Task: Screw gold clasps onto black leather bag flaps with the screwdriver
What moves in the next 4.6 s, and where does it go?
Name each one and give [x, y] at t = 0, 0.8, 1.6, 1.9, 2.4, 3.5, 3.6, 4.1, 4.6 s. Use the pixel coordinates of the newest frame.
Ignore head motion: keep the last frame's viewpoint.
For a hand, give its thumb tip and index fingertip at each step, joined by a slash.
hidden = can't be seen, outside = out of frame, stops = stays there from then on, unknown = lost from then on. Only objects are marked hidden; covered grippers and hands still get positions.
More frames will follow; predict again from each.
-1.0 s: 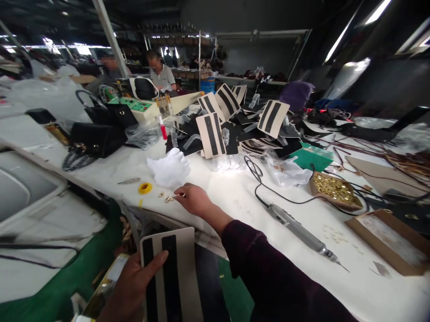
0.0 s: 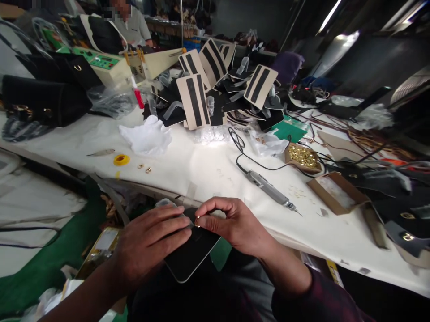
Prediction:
black leather bag flap with striped beige back: [188, 248] [233, 274] [231, 261] [235, 251] [231, 248] [220, 239] [220, 238] [219, 238] [227, 232]
small gold clasp: [198, 224] [264, 267] [260, 255] [255, 248] hidden hidden hidden hidden hidden
left hand: [177, 240]/[191, 235] [218, 253]/[238, 260] [212, 245]/[238, 249] [220, 243]/[238, 245] [247, 215]/[241, 210] [235, 208]/[238, 202] stops
right hand: [195, 221]/[196, 219] [246, 257]/[240, 251] [247, 249]/[241, 249] [256, 285]/[245, 244] [250, 217]/[249, 215] [239, 208]/[238, 202] [242, 206]/[238, 200] [242, 204]/[241, 197] [327, 210]/[322, 208]

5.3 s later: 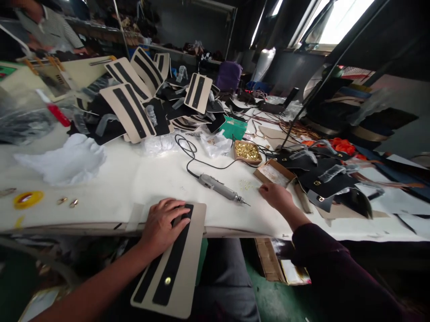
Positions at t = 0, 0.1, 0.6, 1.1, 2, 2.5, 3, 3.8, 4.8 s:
gray corded electric screwdriver: [220, 189] [220, 189] [220, 189] [220, 189] [220, 189] [220, 189] [218, 182] [196, 184] [186, 187]
right hand: [262, 190]/[261, 193] [263, 188]/[262, 192] [201, 211]/[200, 215] [189, 212]/[187, 215] [189, 212]/[191, 210] [195, 203]/[197, 204] [215, 188]/[215, 185] [171, 190]/[182, 200] [164, 198]/[176, 201]

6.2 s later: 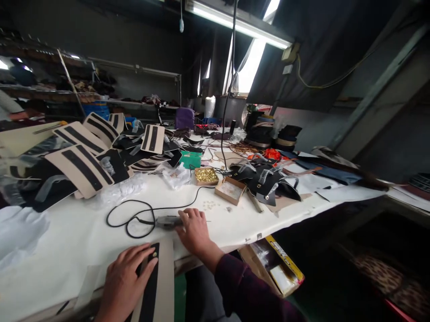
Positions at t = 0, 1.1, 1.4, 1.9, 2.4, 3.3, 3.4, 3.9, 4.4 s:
black leather bag flap with striped beige back: [149, 286] [128, 307] [142, 296] [140, 293] [137, 300] [142, 306] [143, 305] [148, 280] [133, 268]
small gold clasp: hidden [133, 267] [145, 265] [142, 265] [142, 266] [144, 269] [144, 268] [138, 239] hidden
right hand: [176, 230]/[178, 216] [145, 290]/[142, 287] [148, 272]/[148, 266] [142, 269]/[147, 271] [148, 273]/[142, 284] [147, 268]/[148, 267] [148, 266]/[149, 264] [162, 259]/[169, 274] [162, 263]/[161, 249]

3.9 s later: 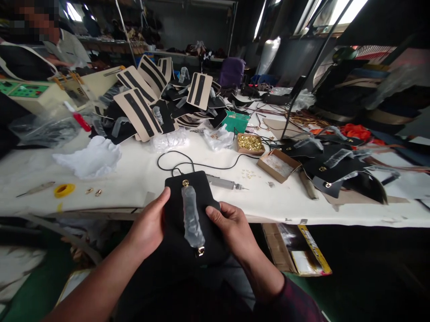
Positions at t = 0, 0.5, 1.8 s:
black leather bag flap with striped beige back: [193, 219] [182, 206] [158, 187]
small gold clasp: [185, 183] hidden [135, 166]
right hand: [207, 207]/[210, 221] [206, 211]/[206, 198] [189, 205]/[183, 225]

